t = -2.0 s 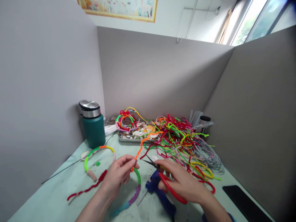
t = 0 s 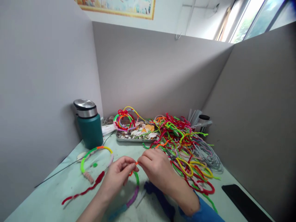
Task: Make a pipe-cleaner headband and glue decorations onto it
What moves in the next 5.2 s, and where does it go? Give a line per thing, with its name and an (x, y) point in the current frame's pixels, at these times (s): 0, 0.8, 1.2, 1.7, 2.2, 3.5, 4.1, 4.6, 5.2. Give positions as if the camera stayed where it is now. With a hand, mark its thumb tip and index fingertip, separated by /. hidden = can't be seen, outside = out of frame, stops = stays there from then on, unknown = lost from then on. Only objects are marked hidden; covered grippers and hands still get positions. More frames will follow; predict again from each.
left hand: (137, 163)/(136, 164) (136, 161)/(136, 166) (137, 162)/(136, 172) (137, 163)/(139, 172) (135, 161)/(137, 168) (137, 164)/(140, 162) (138, 166)/(142, 165) (140, 168)/(144, 166) (138, 165)/(139, 174)
right hand: (140, 161)/(142, 165) (143, 158)/(138, 158) (140, 163)/(137, 163) (141, 163)/(141, 166) (141, 160)/(138, 160) (141, 161)/(140, 164) (142, 163)/(139, 164) (141, 164)/(142, 164) (140, 166)/(140, 168)

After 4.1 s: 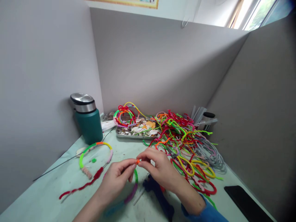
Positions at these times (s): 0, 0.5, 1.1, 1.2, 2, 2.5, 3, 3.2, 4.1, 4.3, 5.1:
short orange pipe cleaner piece: (138, 161) (139, 160) (138, 163) (136, 162) (135, 164) (136, 166) (133, 163) (133, 160) (135, 164) stops
left hand: (137, 165)/(141, 162) (138, 166)/(143, 164) (137, 163)/(138, 172) (136, 162)/(138, 170) (135, 160)/(139, 160) (136, 162)/(136, 160) (133, 159)/(132, 160) (134, 160)/(133, 159) (137, 165)/(136, 167) (136, 164)/(137, 163) (136, 164)/(137, 165)
right hand: (140, 162)/(138, 163) (140, 162)/(141, 162) (139, 164)/(139, 166) (139, 163)/(139, 165) (140, 159)/(139, 163) (139, 161)/(137, 165) (134, 169)/(138, 169) (138, 164)/(138, 168) (139, 163)/(137, 166) (139, 161)/(138, 165) (139, 159)/(139, 163)

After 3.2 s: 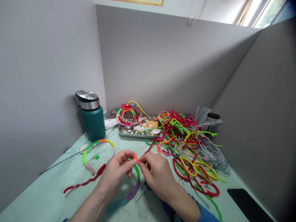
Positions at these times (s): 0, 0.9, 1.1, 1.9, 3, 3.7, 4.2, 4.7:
short orange pipe cleaner piece: (136, 158) (138, 162) (137, 160) (139, 161) (137, 158) (139, 165) (142, 177) (137, 157)
left hand: (137, 159)/(136, 157) (140, 163)/(139, 165) (139, 162)/(140, 161) (139, 162)/(140, 163) (137, 159)/(137, 160) (138, 165)/(139, 168) (141, 175)/(140, 180) (137, 159)/(137, 162)
right hand: (141, 163)/(141, 166) (142, 161)/(140, 165) (142, 160)/(141, 163) (142, 157)/(142, 161) (143, 159)/(141, 163) (141, 161)/(142, 166) (140, 170)/(144, 172) (142, 159)/(138, 159)

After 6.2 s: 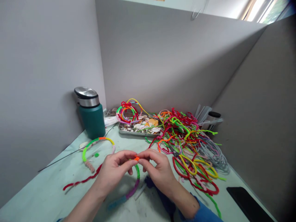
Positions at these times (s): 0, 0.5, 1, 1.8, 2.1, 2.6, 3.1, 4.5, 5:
left hand: (137, 160)/(138, 157) (137, 159)/(136, 160) (137, 158)/(138, 160) (138, 158)/(137, 155) (137, 158)/(136, 158) (135, 156)/(134, 158) (136, 158)/(138, 158) (131, 160)/(133, 153) (132, 156)/(135, 155)

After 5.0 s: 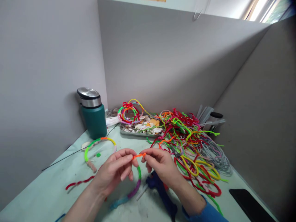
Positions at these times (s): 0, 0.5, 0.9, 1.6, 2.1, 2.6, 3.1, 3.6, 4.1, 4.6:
short orange pipe cleaner piece: (139, 155) (141, 158) (141, 159) (141, 159) (142, 159) (142, 156) (140, 159) (139, 162) (139, 155) (140, 158)
left hand: (134, 156)/(137, 155) (136, 158)/(138, 159) (138, 160)/(138, 163) (139, 160)/(137, 162) (139, 158)/(141, 160) (140, 163)/(141, 155) (138, 158)/(139, 160) (135, 162)/(138, 166) (139, 157)/(138, 156) (137, 158)/(138, 161)
right hand: (145, 156)/(140, 157) (143, 158)/(139, 162) (141, 158)/(142, 161) (144, 161)/(141, 164) (144, 161)/(141, 163) (145, 153)/(146, 158) (141, 157)/(142, 164) (143, 163)/(142, 166) (143, 153)/(143, 160) (141, 159)/(140, 163)

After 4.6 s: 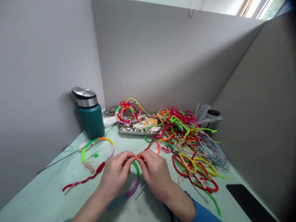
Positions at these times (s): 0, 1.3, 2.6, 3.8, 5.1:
short orange pipe cleaner piece: (137, 157) (138, 159) (136, 157) (138, 163) (135, 158)
left hand: (134, 158)/(136, 160) (135, 157)/(136, 161) (134, 154)/(134, 159) (139, 163)/(135, 172) (137, 159)/(136, 164)
right hand: (139, 159)/(137, 162) (139, 161)/(137, 165) (138, 161)/(139, 161) (142, 165)/(141, 169) (140, 161)/(139, 163)

